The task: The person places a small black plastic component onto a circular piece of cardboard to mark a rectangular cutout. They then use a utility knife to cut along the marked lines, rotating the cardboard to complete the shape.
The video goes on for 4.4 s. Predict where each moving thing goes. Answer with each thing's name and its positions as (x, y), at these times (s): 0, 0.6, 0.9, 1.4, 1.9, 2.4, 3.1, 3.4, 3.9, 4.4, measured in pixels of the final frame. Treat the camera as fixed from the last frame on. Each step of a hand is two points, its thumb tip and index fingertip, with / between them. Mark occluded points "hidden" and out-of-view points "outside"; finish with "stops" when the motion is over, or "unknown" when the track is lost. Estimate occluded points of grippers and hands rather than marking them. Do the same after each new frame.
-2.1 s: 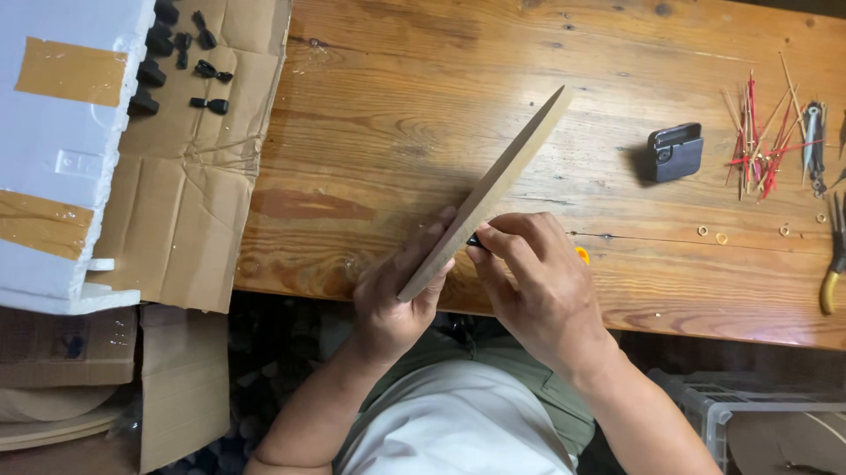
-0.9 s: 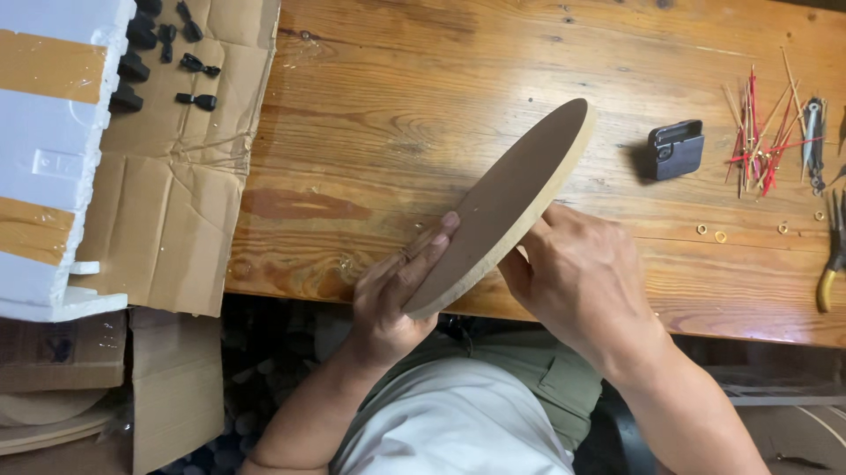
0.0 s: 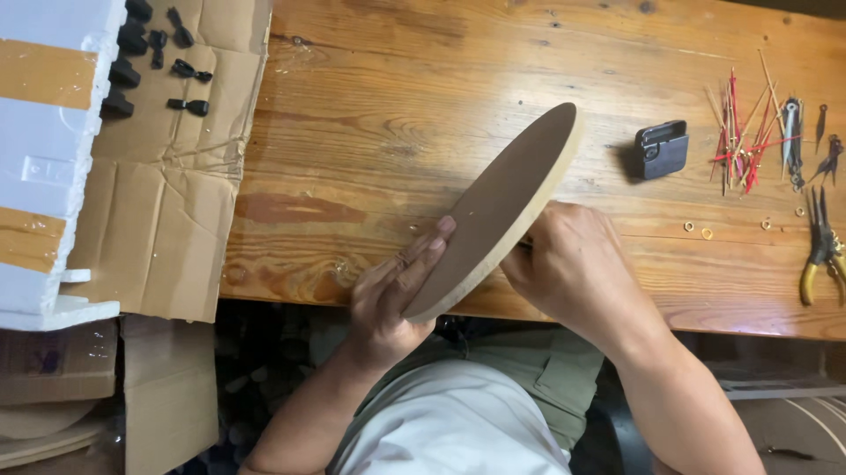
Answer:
orange and black utility knife: (527, 241) (524, 251) (523, 256) (534, 244) (526, 260) (525, 255) (521, 265) (511, 266) (545, 232) (542, 241)
right hand: (520, 237)/(541, 259) (517, 226)/(529, 250) (513, 228)/(528, 246) (509, 224)/(515, 242) (511, 247)/(524, 272) (506, 243)/(529, 271) (496, 258)/(521, 279) (479, 255)/(502, 279) (517, 222)/(538, 242) (527, 230)/(549, 255)

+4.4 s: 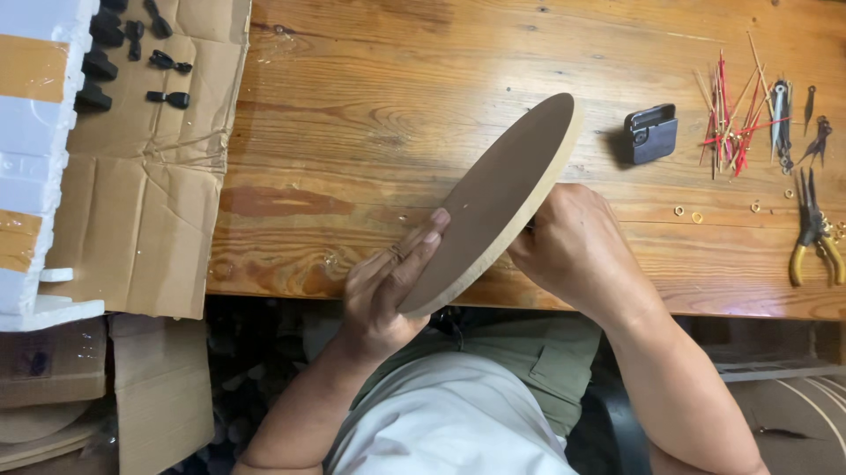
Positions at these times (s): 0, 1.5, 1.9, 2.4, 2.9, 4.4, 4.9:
round beige fiberboard disc: (489, 205) (488, 206) (465, 197) (473, 210) stops
orange and black utility knife: (531, 227) (518, 243) (550, 254) (519, 272) (513, 265) (499, 215) (486, 212)
left hand: (445, 270)/(442, 237) (449, 263)/(442, 236) (424, 205)/(393, 199) (439, 196)/(384, 197) (425, 204)/(397, 181) (443, 251)/(436, 233) (442, 250)/(435, 234)
right hand: (516, 216)/(539, 241) (491, 232)/(494, 235) (531, 254)/(536, 231) (511, 287)/(505, 244) (515, 285)/(505, 241) (512, 229)/(478, 200) (493, 225)/(467, 193)

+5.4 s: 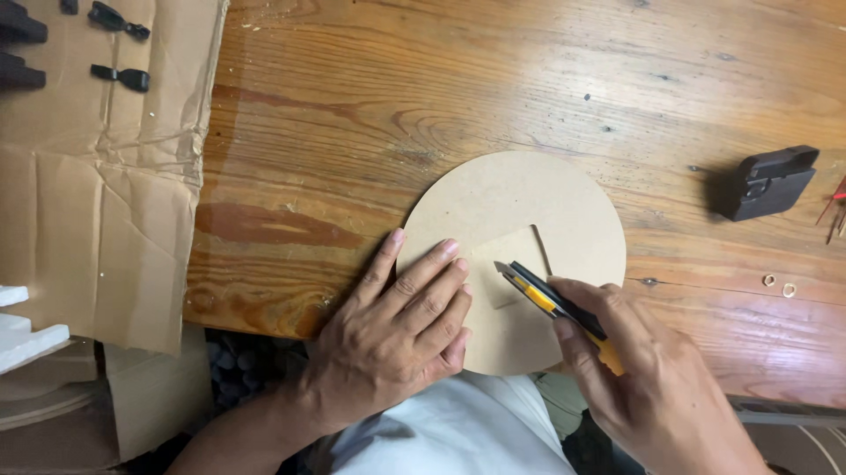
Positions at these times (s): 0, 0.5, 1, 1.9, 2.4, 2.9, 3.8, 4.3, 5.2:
orange and black utility knife: (568, 317) (568, 358) (568, 389) (561, 337) (565, 309) (570, 294) (567, 301) (567, 310) (561, 315)
left hand: (471, 325)/(470, 293) (489, 349)/(497, 316) (502, 364)/(528, 331) (476, 386)/(448, 268) (476, 385)/(445, 267) (475, 386)/(444, 277) (476, 380)/(442, 277) stops
right hand: (564, 336)/(559, 286) (572, 376)/(572, 334) (530, 416)/(559, 341) (505, 284)/(510, 277) (513, 254)/(518, 264) (507, 245)/(514, 255) (506, 250)/(503, 256) (501, 259)/(502, 263) (498, 262)/(498, 260)

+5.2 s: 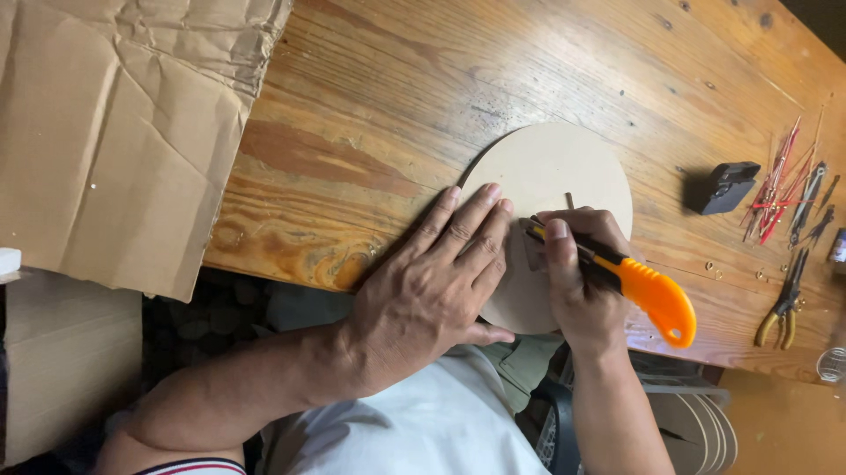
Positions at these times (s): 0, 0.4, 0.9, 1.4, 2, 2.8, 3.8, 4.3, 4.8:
orange and black utility knife: (613, 272) (613, 282) (617, 294) (623, 306) (621, 262) (621, 258) (620, 288) (621, 280) (618, 294)
right hand: (558, 223)/(547, 224) (558, 233)/(549, 232) (562, 242)/(552, 242) (565, 257)/(555, 261) (564, 218)/(556, 223) (562, 215)/(549, 221) (561, 239)/(550, 245) (562, 235)/(553, 236) (561, 242)/(550, 245)

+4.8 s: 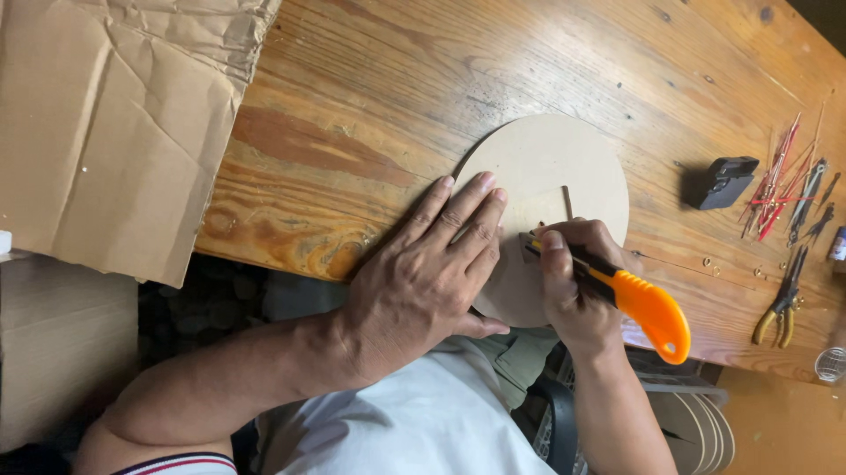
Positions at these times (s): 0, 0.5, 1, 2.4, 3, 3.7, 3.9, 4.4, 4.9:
orange and black utility knife: (612, 285) (616, 291) (622, 284) (619, 240) (623, 220) (619, 243) (618, 254) (624, 274) (620, 231)
right hand: (556, 233)/(545, 236) (560, 242)/(547, 248) (558, 244)/(547, 253) (559, 196)/(555, 216) (563, 183)/(550, 208) (552, 203)/(546, 216) (554, 215)/(545, 224) (563, 232)/(551, 241) (562, 188)/(557, 212)

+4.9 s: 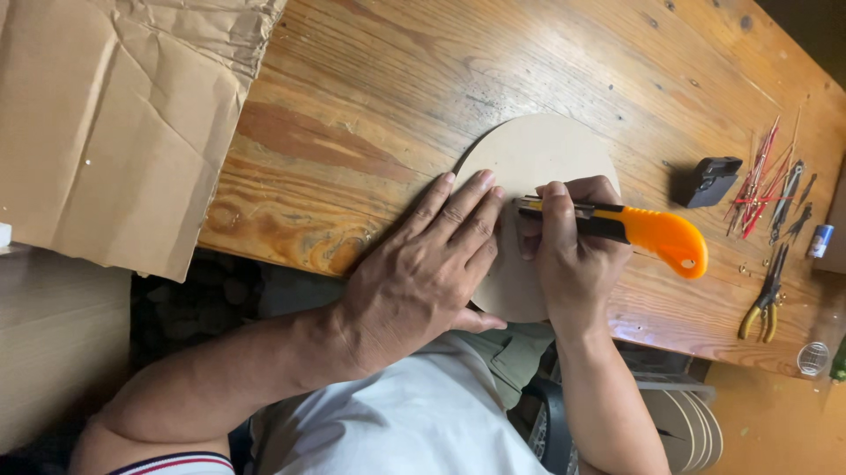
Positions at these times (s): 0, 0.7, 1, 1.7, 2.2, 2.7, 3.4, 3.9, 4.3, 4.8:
orange and black utility knife: (616, 224) (609, 232) (607, 241) (605, 250) (610, 242) (608, 250) (610, 263) (612, 248) (610, 266) (614, 261)
right hand: (560, 183)/(554, 206) (553, 191)/(546, 209) (551, 194)/(547, 212) (551, 203)/(544, 212) (555, 195)/(544, 207) (550, 206)/(544, 213) (551, 215)/(545, 223) (555, 202)/(547, 212) (553, 216)/(545, 224) (559, 218)/(549, 218)

